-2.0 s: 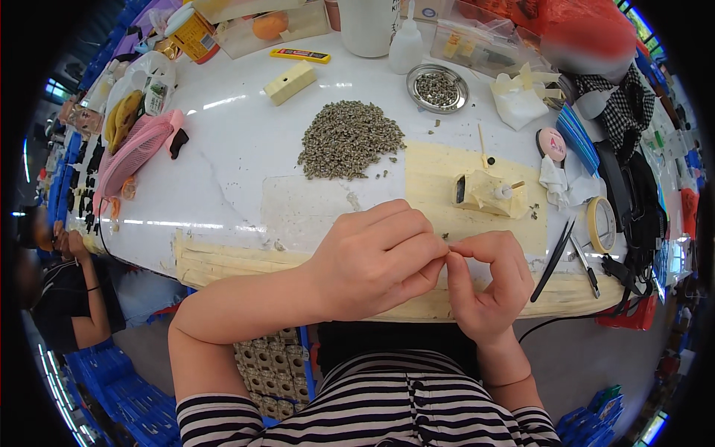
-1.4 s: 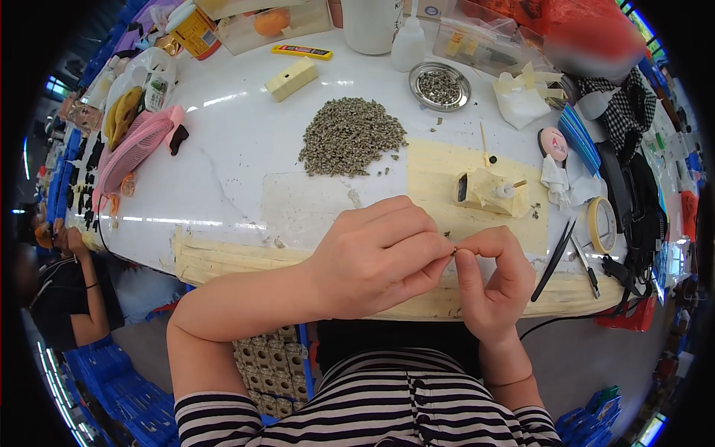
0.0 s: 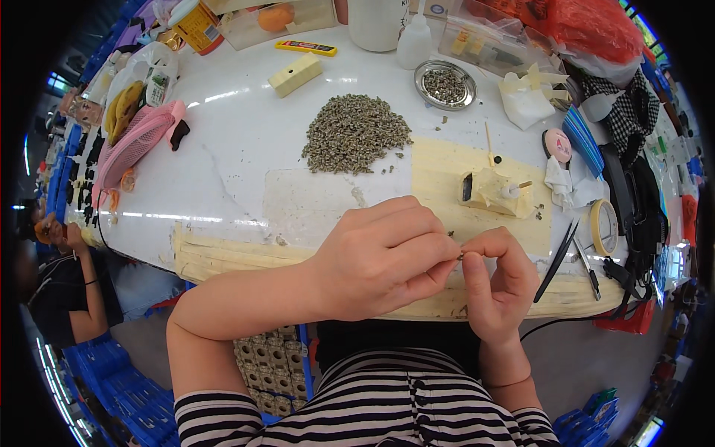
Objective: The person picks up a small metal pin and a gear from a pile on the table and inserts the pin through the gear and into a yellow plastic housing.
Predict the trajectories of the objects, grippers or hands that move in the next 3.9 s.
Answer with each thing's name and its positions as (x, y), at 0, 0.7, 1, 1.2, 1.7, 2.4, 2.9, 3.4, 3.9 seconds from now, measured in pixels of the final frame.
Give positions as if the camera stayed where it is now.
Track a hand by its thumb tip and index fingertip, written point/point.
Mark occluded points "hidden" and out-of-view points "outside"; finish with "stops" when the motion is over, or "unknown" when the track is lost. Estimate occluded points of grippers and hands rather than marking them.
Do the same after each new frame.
small metal gear piece: (460, 256) (453, 248) (457, 250) (456, 254) (461, 257) (449, 248) (459, 246) (456, 249) (453, 242)
right hand: (458, 255)/(465, 254) (451, 248)/(463, 248) (456, 249)/(463, 249) (458, 250)/(462, 252) (461, 252)/(460, 253) (447, 257)/(455, 239) stops

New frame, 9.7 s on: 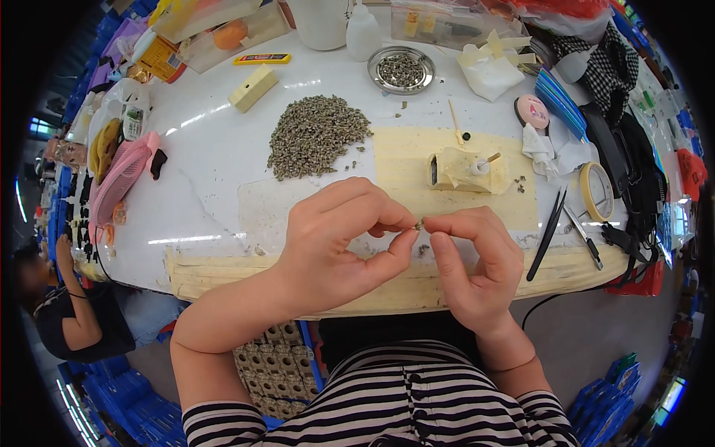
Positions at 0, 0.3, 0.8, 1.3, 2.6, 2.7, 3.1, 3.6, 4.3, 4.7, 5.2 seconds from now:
small metal gear piece: (418, 227) (392, 227) (343, 147) hidden hidden hidden hidden hidden hidden hidden hidden
small metal gear piece: (361, 149) (361, 149) (361, 149) hidden (430, 221) (432, 221) (429, 220) (430, 227) (430, 230) (426, 226) (415, 224)
left hand: (400, 233)/(402, 224) (381, 231)/(380, 225) (336, 156)/(337, 146) (362, 153)/(360, 145) (421, 231)/(414, 204) (420, 230)/(410, 200) (419, 236)/(417, 215) (416, 238)/(422, 226) (413, 236)/(420, 226) (408, 232)/(415, 219) (403, 231)/(410, 218)
right hand: (431, 237)/(434, 224) (441, 234)/(441, 222) (442, 235)/(441, 226) (438, 240)/(435, 229) (430, 237)/(436, 221) (430, 237)/(436, 221) (431, 236)/(435, 219) (434, 231)/(441, 222) (433, 233)/(441, 224) (432, 235)/(440, 225) (504, 198)/(511, 184)

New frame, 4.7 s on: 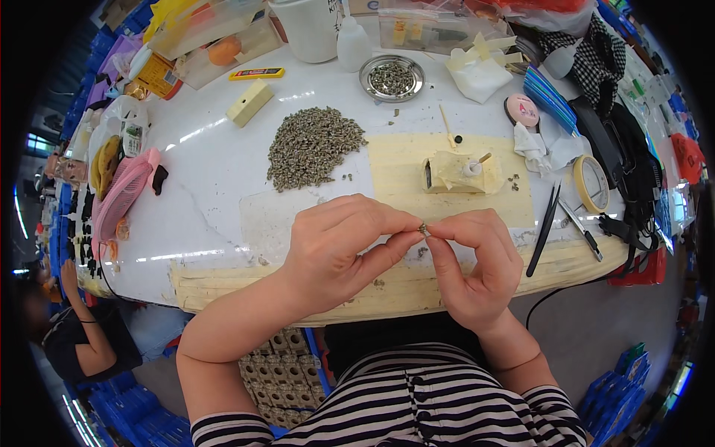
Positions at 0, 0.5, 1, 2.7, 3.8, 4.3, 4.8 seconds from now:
short wooden applicator stick: (484, 158) (484, 158) (487, 162) (469, 217) (487, 170) stops
right hand: (429, 237)/(436, 227) (497, 196)/(503, 182) (493, 163)/(502, 160) (470, 219)/(467, 204) (444, 226)/(442, 215) (424, 235)/(430, 228) (426, 238)/(430, 221)

